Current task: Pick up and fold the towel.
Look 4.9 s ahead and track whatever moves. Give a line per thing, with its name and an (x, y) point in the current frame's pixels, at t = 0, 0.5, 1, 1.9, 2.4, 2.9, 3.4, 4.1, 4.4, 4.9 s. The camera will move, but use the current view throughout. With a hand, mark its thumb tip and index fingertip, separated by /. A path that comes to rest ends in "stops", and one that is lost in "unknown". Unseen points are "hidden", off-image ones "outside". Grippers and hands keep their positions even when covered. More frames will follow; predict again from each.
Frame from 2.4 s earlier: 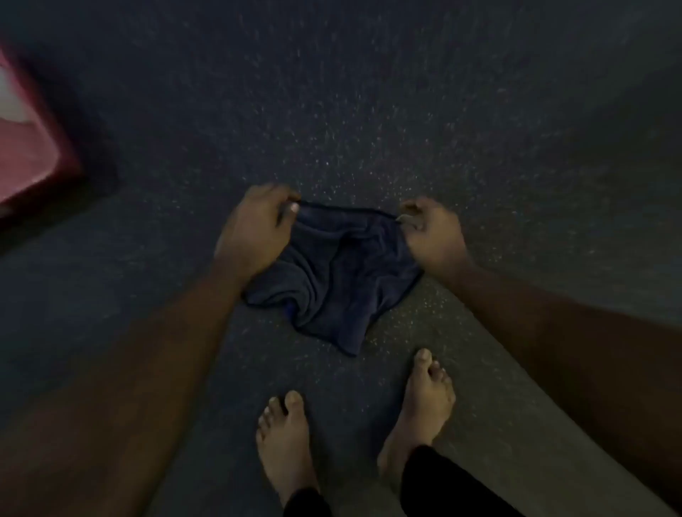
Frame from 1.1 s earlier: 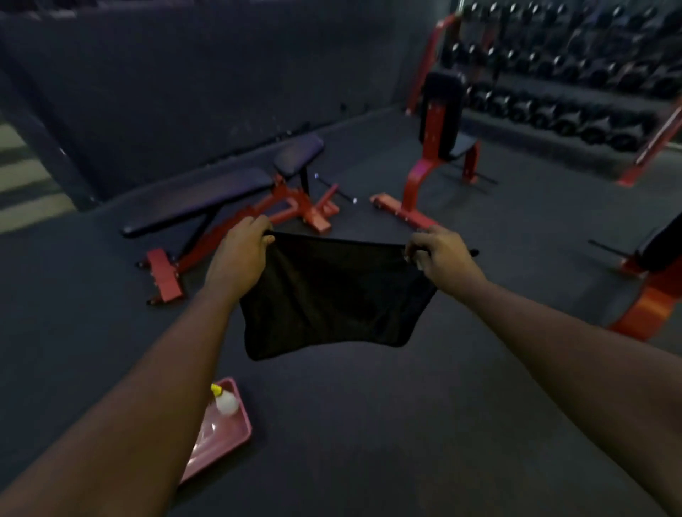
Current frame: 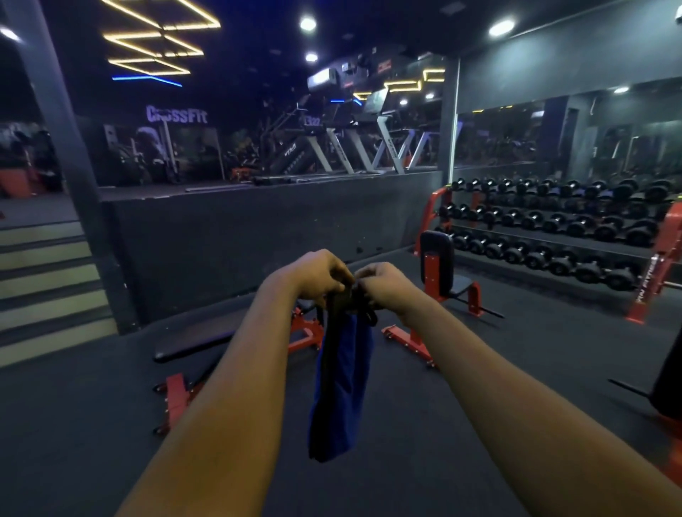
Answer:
blue towel with black trim: (342, 378) (341, 364) (298, 372) (308, 363) (314, 336) (295, 335) (297, 334) (340, 361) (342, 346) (274, 328)
left hand: (337, 285)/(354, 281) (347, 307)/(348, 285) (286, 289)/(301, 280) (249, 316)/(268, 296) (298, 239)/(290, 246) (222, 259)/(224, 269) (192, 292)/(186, 295) (302, 292)/(310, 307) (299, 326)/(302, 297) (242, 304)/(246, 304)
right hand: (355, 286)/(353, 283) (341, 294)/(350, 282) (360, 345)/(358, 335) (323, 285)/(329, 264) (344, 346)/(352, 342) (366, 339)/(369, 335) (374, 303)/(382, 301) (318, 309)/(323, 294) (338, 308)/(331, 296) (278, 293)/(282, 293)

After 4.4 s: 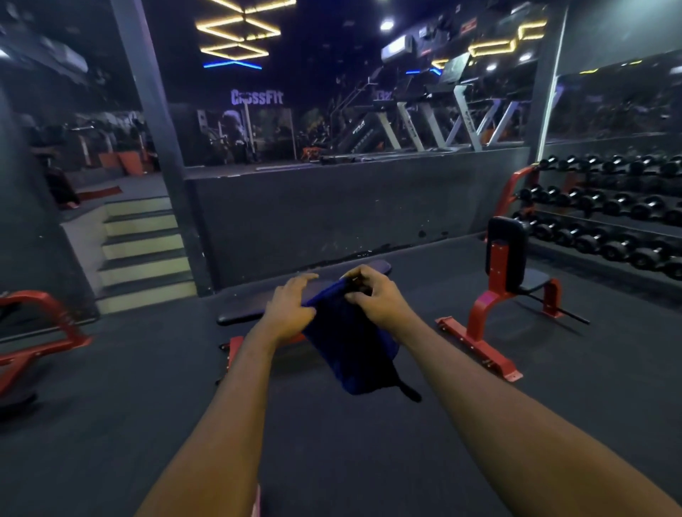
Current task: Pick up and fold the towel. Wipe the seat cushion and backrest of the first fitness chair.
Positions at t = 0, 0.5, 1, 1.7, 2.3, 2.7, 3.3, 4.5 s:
blue towel with black trim: (352, 339) (299, 310) (247, 275) (219, 254) (217, 252) (228, 249) (219, 261) (233, 301)
left hand: (310, 313)/(317, 284) (271, 284)/(274, 285) (219, 266)/(220, 263) (192, 245)/(192, 246) (197, 241)/(197, 242) (219, 235)/(220, 237) (241, 246)/(241, 247) (256, 294)/(261, 294)
right hand: (351, 299)/(345, 285) (306, 276)/(311, 276) (246, 258)/(246, 256) (218, 242)/(219, 241) (223, 244)/(224, 244) (236, 244)/(235, 243) (225, 259)/(222, 259) (244, 296)/(244, 301)

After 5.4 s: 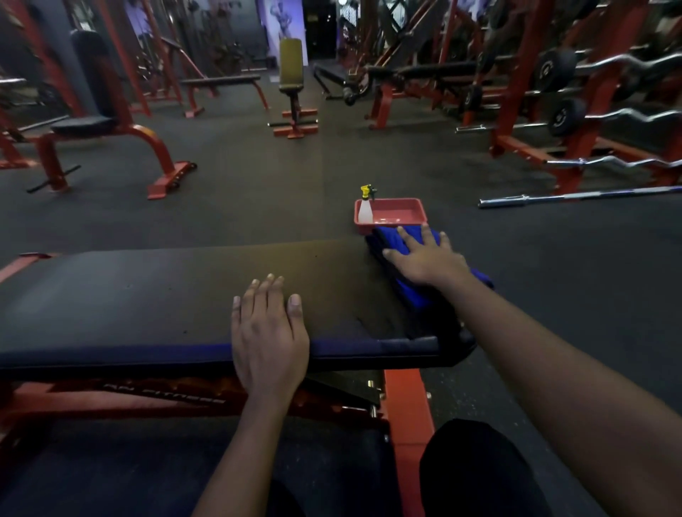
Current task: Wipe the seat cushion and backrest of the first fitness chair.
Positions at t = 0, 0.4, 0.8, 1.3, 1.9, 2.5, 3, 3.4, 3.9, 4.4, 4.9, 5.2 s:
blue towel with black trim: (418, 269) (430, 276) (364, 268) (332, 317) (300, 317) (320, 263) (294, 264) (239, 307) (213, 321) (196, 315) (175, 295) (168, 272)
left hand: (290, 297)/(279, 282) (290, 298)/(280, 281) (286, 295)/(275, 279) (186, 307)/(183, 296) (181, 311)/(184, 298) (185, 314)/(183, 299) (90, 316)/(105, 300) (73, 330)/(66, 309) (62, 334)/(59, 310) (55, 337)/(56, 313) outside outside
right hand: (385, 249)/(403, 228) (407, 266)/(410, 240) (327, 280)/(319, 253) (279, 335)/(279, 291) (262, 345)/(245, 308) (277, 262)/(280, 248) (243, 259)/(250, 241) (197, 327)/(177, 306) (173, 362)/(138, 342) (155, 359)/(119, 341) (130, 326)/(102, 311) (114, 279)/(101, 268)

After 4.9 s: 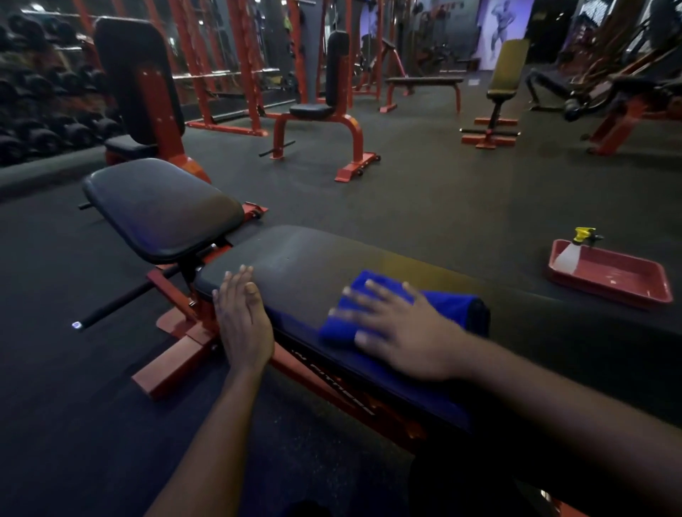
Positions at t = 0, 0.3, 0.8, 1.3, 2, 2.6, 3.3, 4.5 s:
blue towel with black trim: (403, 314) (385, 279) (334, 290) (330, 292) (259, 264) (341, 253) (271, 245) (336, 241)
left hand: (245, 284)/(250, 269) (243, 287)/(249, 269) (217, 281)/(219, 268) (202, 276)/(201, 264) (155, 289)/(169, 279) (190, 273)/(198, 272) (195, 274)/(199, 281) (204, 246)/(216, 254)
right hand: (357, 330)/(335, 303) (342, 270)/(331, 254) (295, 300)/(276, 282) (290, 318)/(269, 295) (200, 277)/(200, 266) (301, 238)/(302, 227) (226, 250)/(228, 243) (301, 221)/(312, 230)

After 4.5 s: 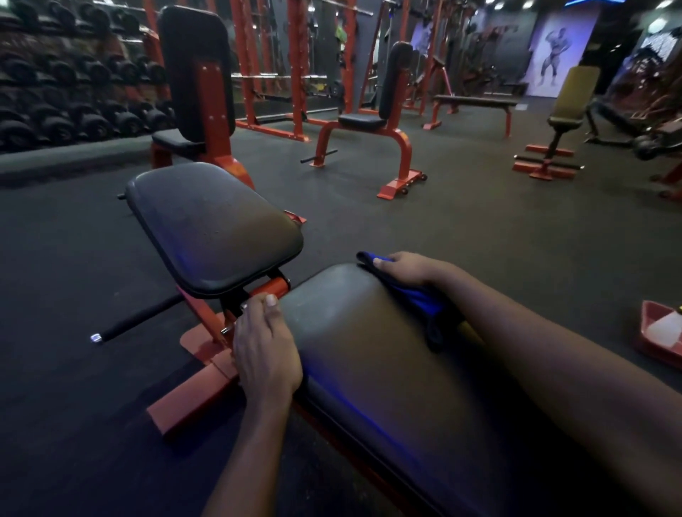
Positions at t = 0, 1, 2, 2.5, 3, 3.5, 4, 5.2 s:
blue towel with black trim: (416, 292) (330, 269) (302, 408) (325, 386) (361, 305) (293, 353) (464, 502) outside
left hand: (265, 297)/(274, 300) (201, 310)/(211, 298) (194, 328)/(206, 318) (273, 333)/(261, 325) (208, 334)/(223, 334) (169, 321)/(186, 326) (249, 357)/(260, 350) (324, 401)/(329, 362)
right hand: (376, 262)/(383, 272) (257, 289)/(269, 287) (268, 345)/(252, 304) (331, 319)/(322, 295) (346, 279)/(355, 265) (239, 376)/(229, 331) (395, 492)/(374, 414) outside/(438, 457)

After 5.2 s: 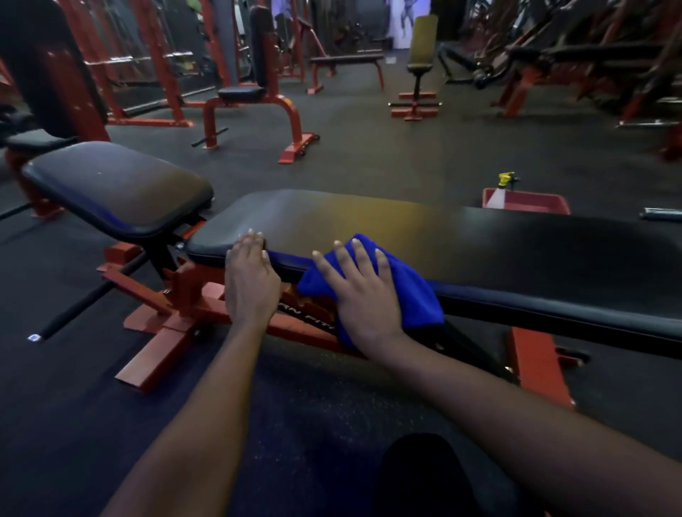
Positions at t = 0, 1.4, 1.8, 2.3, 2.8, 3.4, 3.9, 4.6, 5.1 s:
blue towel with black trim: (373, 290) outside (681, 279) (626, 232) (491, 214) (415, 206) (335, 200) (243, 200) (266, 239)
left hand: (259, 256)/(256, 237) (589, 251)/(556, 250) (589, 249)/(553, 245) (578, 249)/(540, 244) (501, 225)/(475, 229) (319, 208)/(318, 220) (233, 201)/(237, 212) (200, 214)/(176, 216) (146, 258)/(157, 261)
right hand: (345, 285)/(328, 253) outside (659, 229)/(649, 245) (582, 214)/(581, 230) (471, 208)/(465, 208) (392, 197)/(401, 203) (306, 183)/(324, 197) (201, 219)/(200, 218) (228, 280)/(223, 277)

